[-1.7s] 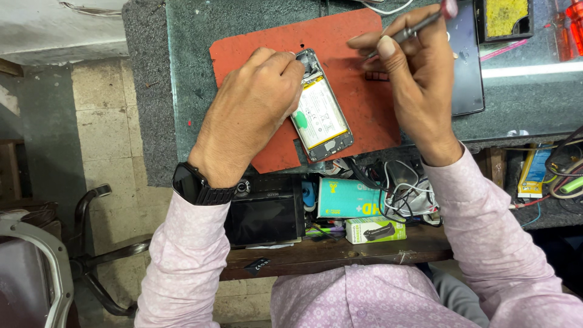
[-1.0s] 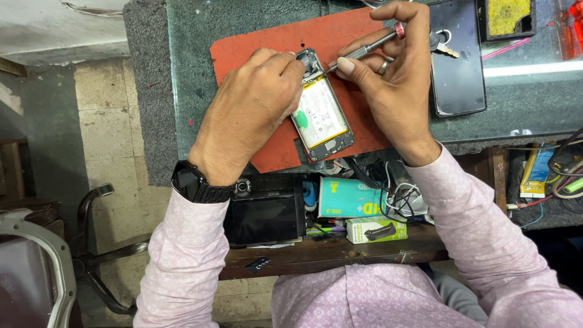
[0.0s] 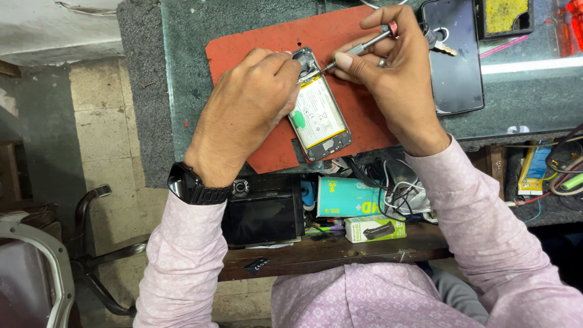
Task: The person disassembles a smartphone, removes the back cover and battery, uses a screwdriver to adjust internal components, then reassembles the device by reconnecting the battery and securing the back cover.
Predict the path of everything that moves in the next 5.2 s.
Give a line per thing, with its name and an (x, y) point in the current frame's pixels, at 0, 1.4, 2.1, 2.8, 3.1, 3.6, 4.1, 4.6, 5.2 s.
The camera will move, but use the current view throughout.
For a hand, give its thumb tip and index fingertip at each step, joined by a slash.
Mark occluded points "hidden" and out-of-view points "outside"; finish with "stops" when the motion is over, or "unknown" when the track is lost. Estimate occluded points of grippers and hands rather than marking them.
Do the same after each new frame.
silver precision screwdriver with pink cap: (356, 51) (345, 48) (357, 56) (352, 74) (422, 40) (394, 58) (372, 49) (368, 49) (365, 48)
left hand: (295, 86)/(290, 73) (293, 88)/(292, 64) (297, 107)/(300, 79) (302, 114)/(299, 81) (310, 116)/(305, 80) (317, 110)/(311, 79) stops
right hand: (342, 55)/(368, 24) (337, 45)/(351, 12) (352, 83)/(331, 70) (345, 96)/(329, 70) (411, 49)/(440, 4) (389, 64)/(422, 31) (363, 53)/(399, 14) (358, 51)/(390, 14) (357, 54)/(386, 15)

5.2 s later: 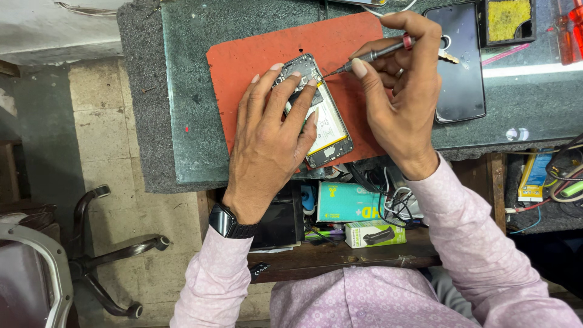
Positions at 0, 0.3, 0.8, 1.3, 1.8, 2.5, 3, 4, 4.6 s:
smartphone body with white battery: (314, 111) (314, 112) (313, 111) (315, 111) (313, 112) (315, 115) (316, 115) (309, 124) (299, 124)
silver precision screwdriver with pink cap: (367, 58) (328, 57) (328, 59) (328, 61) (362, 34) (320, 84) stops
blue phone back cover: (355, 1) (355, 1) (355, 1) (355, 1) (355, 1) outside (329, 21) (322, 94) (307, 120)
left hand: (316, 118)/(312, 85) (316, 118)/(311, 83) (317, 118)/(311, 86) (317, 118)/(311, 84) (317, 115)/(301, 76) (290, 115)/(292, 76) (284, 113)/(288, 76) (337, 186)/(266, 83) (268, 140)/(261, 93)
right hand: (358, 61)/(389, 24) (330, 64)/(330, 25) (326, 51)/(323, 29) (329, 51)/(323, 32) (361, 40)/(379, 35) (376, 4)/outside unknown

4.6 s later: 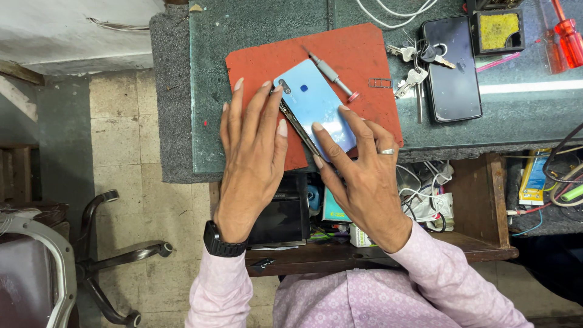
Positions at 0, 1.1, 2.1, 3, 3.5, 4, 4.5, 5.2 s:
smartphone body with white battery: (308, 117) (310, 115) (311, 112) (313, 113) (311, 113) (315, 112) (329, 125) (333, 134)
blue phone back cover: (315, 108) (318, 106) (311, 110) (314, 110) (312, 111) (317, 109) (330, 121) (334, 129)
left hand: (279, 131)/(274, 88) (258, 124)/(263, 80) (284, 164)/(287, 137) (302, 97)/(301, 57) (289, 111)/(297, 75) (277, 119)/(299, 85) (296, 118)/(293, 106) (297, 140)/(314, 122)
right hand: (319, 162)/(314, 129) (327, 159)/(327, 124) (319, 168)/(311, 141) (315, 166)/(336, 121) (324, 174)/(334, 123) (331, 159)/(342, 121) (362, 139)/(363, 120) (357, 135)/(351, 122)

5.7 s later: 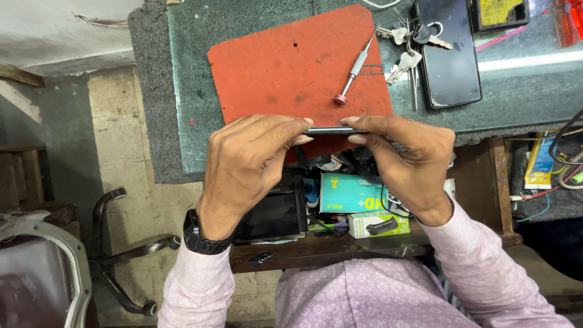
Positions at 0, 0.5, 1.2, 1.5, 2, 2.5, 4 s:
smartphone body with white battery: (328, 132) (338, 129) (314, 139) (311, 139) (318, 136) (325, 130) (332, 133)
blue phone back cover: (328, 128) (340, 125) (314, 134) (313, 134) (319, 134) (344, 126) (345, 128)
small black SIM tray: (371, 70) (371, 70) (371, 70) (371, 70) (371, 70) (375, 66) (358, 127)
left hand: (292, 138)/(304, 123) (316, 134)/(335, 115) (307, 148)/(289, 132) (303, 142)/(299, 132) (294, 144)/(290, 133) (336, 138)/(335, 121) (330, 137)/(337, 121)
right hand: (359, 129)/(352, 115) (369, 131)/(367, 109) (347, 137)/(340, 113) (345, 140)/(335, 117) (367, 137)/(356, 118) (376, 71)/(388, 58) (373, 120)/(370, 110)

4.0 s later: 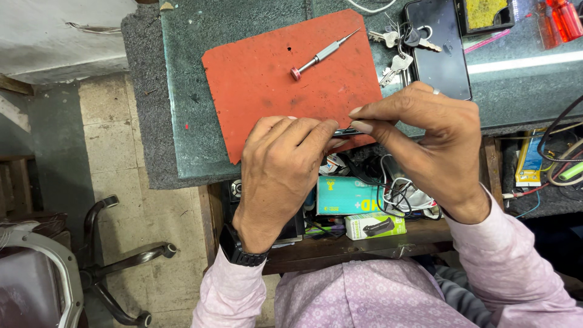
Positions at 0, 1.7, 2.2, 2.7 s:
smartphone body with white battery: (326, 136) hidden (279, 29) outside
left hand: (324, 140)/(331, 124) (320, 144)/(314, 142) (274, 13)/(259, 17) outside

